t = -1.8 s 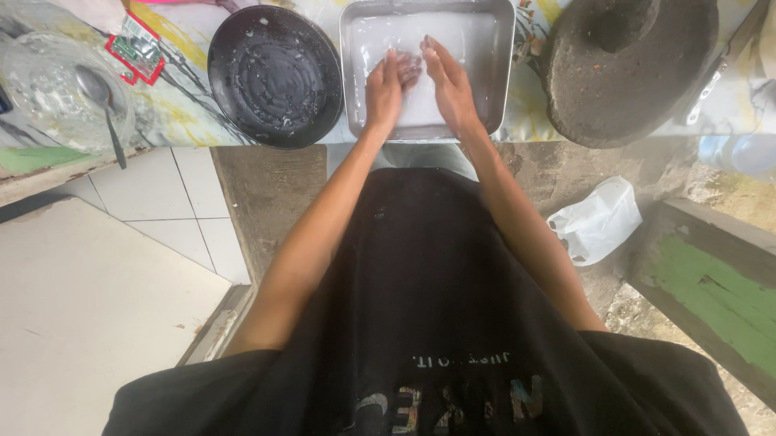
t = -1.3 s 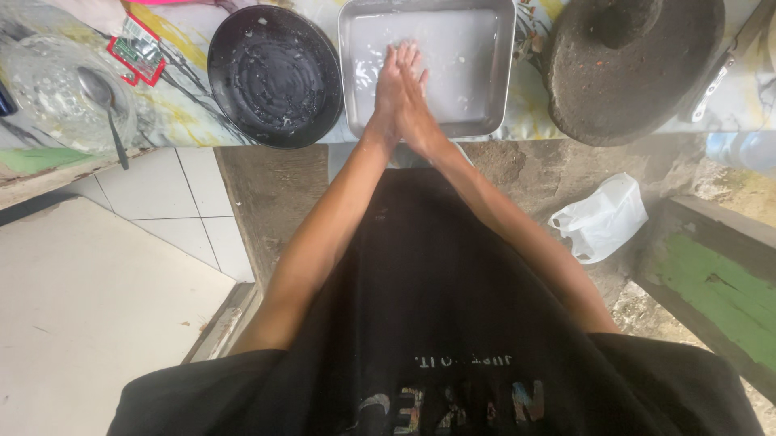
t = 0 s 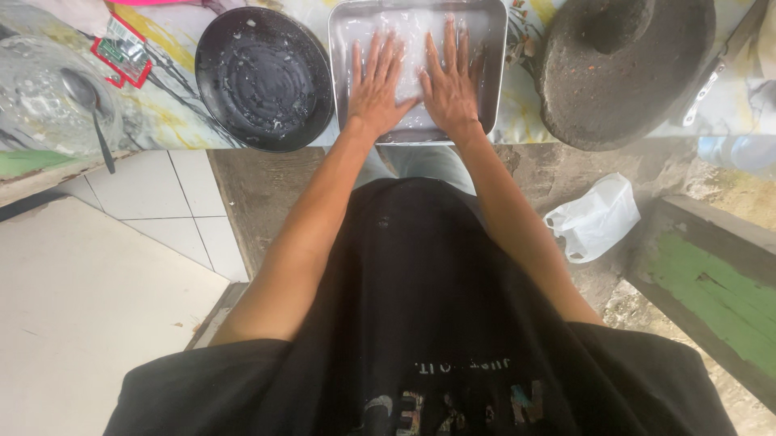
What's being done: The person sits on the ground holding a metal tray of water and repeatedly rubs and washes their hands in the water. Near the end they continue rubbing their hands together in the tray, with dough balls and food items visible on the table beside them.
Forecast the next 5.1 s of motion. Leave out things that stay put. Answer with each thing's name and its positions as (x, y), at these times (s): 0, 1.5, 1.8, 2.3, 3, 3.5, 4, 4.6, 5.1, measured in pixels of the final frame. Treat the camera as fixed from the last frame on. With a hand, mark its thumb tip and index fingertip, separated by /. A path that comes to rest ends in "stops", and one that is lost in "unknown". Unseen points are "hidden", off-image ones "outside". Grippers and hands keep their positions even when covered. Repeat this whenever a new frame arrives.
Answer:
left hand: (433, 93)/(410, 19) (432, 104)/(420, 63) (436, 104)/(427, 58) (437, 107)/(431, 60) (431, 113)/(427, 74) (425, 106)/(432, 56) (425, 73)/(382, 23) (402, 45)/(408, 65) (370, 29)/(411, 38)
right hand: (413, 65)/(425, 20) (402, 51)/(405, 43) (414, 44)/(419, 42) (417, 48)/(422, 41) (394, 74)/(396, 34) (372, 104)/(364, 73) (423, 61)/(442, 14) (435, 49)/(441, 65) (430, 55)/(437, 56)

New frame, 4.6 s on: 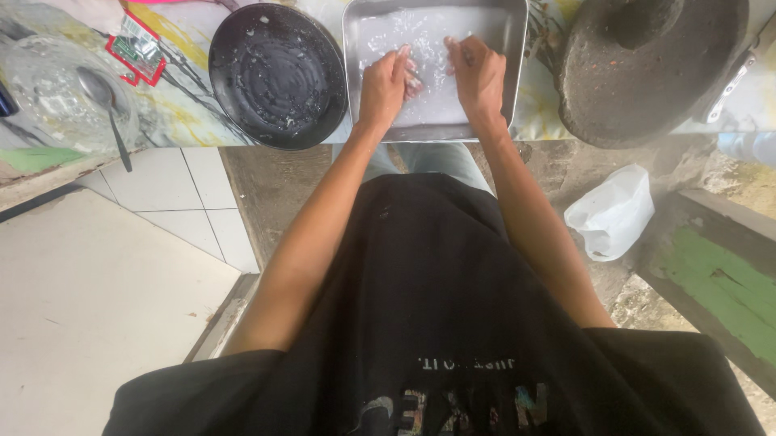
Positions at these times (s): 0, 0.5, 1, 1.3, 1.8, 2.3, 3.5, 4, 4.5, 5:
left hand: (416, 39)/(422, 58) (383, 23)/(425, 31) (378, 11)/(441, 9) (380, 33)/(422, 21) (385, 37)/(422, 29) (399, 25)/(430, 30) (407, 45)/(425, 59) (424, 55)/(415, 9) (432, 63)/(426, 7) (458, 60)/(445, 14)
right hand: (449, 42)/(454, 58) (444, 48)/(451, 48) (412, 61)/(419, 29) (424, 70)/(435, 51) (423, 68)/(433, 47) (418, 81)/(418, 66) (458, 52)/(449, 38) (435, 53)/(443, 19) (421, 67)/(430, 19) (408, 91)/(407, 42)

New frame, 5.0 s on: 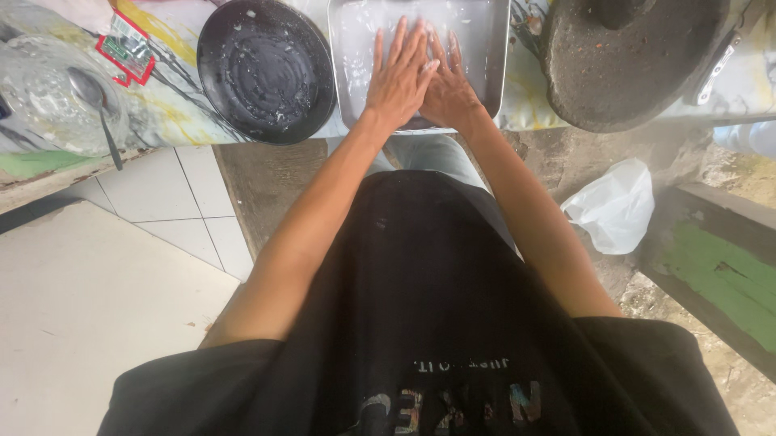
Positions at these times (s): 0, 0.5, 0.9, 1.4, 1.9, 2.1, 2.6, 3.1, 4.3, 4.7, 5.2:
left hand: (446, 53)/(432, 9) (433, 34)/(437, 1) (439, 18)/(440, 7) (428, 30)/(431, 20) (427, 27)/(431, 12) (425, 35)/(435, 13) (429, 31)/(442, 8) (432, 26)/(437, 9) (440, 33)/(444, 7) (440, 40)/(439, 26) (441, 26)/(444, 7)
right hand: (399, 88)/(396, 39) (394, 93)/(393, 47) (387, 97)/(393, 52) (386, 98)/(391, 54) (384, 99)/(389, 52) (385, 98)/(389, 50) (384, 100)/(390, 50) (386, 99)/(391, 50) (385, 98)/(391, 41) stops

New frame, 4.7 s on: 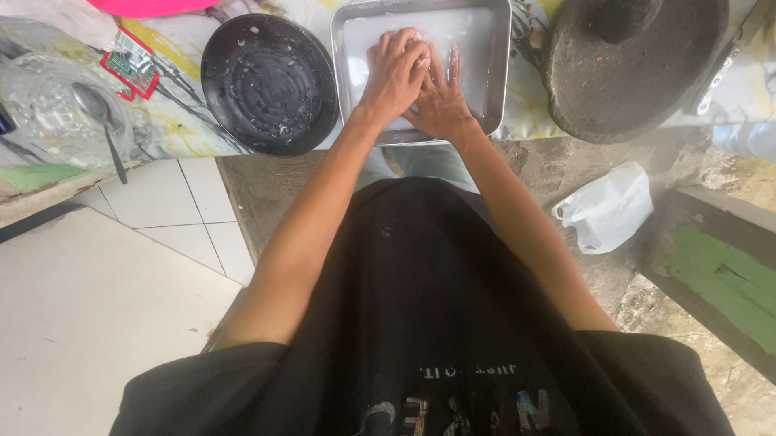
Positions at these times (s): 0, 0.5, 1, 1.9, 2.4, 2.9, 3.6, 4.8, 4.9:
left hand: (441, 51)/(440, 37) (442, 38)/(445, 19) (442, 40)/(444, 28) (432, 47)/(435, 20) (434, 44)/(436, 25) (432, 35)/(440, 18) (464, 60)/(473, 40) (466, 52)/(467, 35) (462, 50)/(471, 23)

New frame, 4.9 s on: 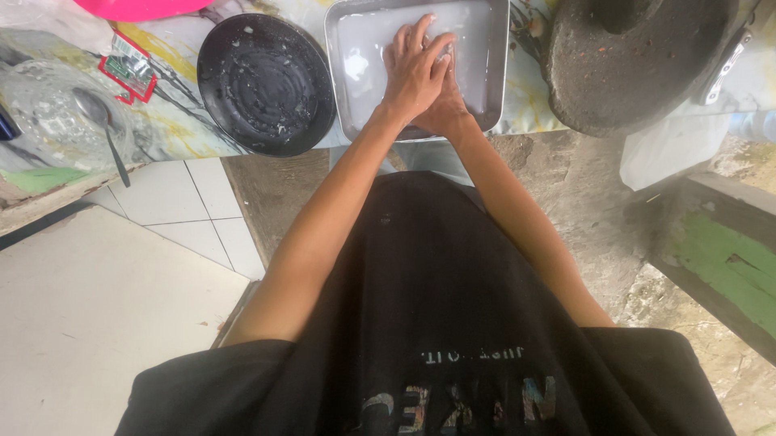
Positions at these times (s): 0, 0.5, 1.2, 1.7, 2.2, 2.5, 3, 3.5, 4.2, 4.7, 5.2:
left hand: (461, 42)/(469, 14) (462, 45)/(461, 28) (462, 28)/(469, 10) (455, 25)/(459, 10) (460, 33)/(467, 3) (461, 21)/(462, 8) (461, 30)/(454, 31) (462, 30)/(464, 35) (457, 26)/(454, 8) (455, 31)/(456, 30) (383, 23)/(396, 47)
right hand: (386, 107)/(388, 44) (386, 105)/(387, 44) (385, 103)/(390, 38) (384, 101)/(390, 40) (386, 102)/(387, 40) (385, 104)/(387, 41) (383, 99)/(388, 36) (380, 103)/(389, 39) (381, 102)/(386, 36) (378, 101)/(383, 35) (442, 36)/(453, 23)

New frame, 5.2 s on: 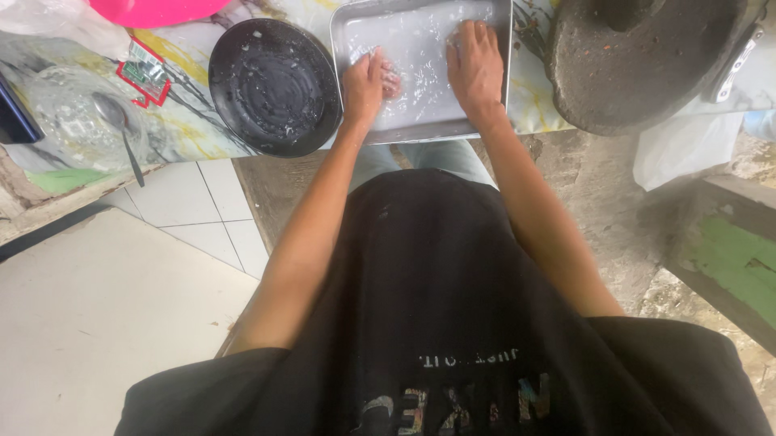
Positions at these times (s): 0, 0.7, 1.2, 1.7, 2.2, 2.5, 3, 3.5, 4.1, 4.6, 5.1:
left hand: (389, 27)/(402, 49) (404, 34)/(441, 59) (426, 54)/(437, 57) (422, 68)/(415, 61) (409, 80)/(394, 33) (417, 65)/(382, 17) (400, 36)/(419, 25) (386, 41)/(392, 39) (421, 63)/(414, 17) (380, 24)/(427, 16) (368, 31)/(420, 31)
right hand: (448, 38)/(459, 25) (426, 71)/(425, 63) (434, 55)/(437, 40) (431, 57)/(432, 45) (426, 86)/(428, 60) (412, 69)/(406, 58) (402, 43)/(390, 34) (440, 56)/(448, 10) (430, 49)/(429, 22) (391, 51)/(404, 21) (421, 78)/(414, 64)

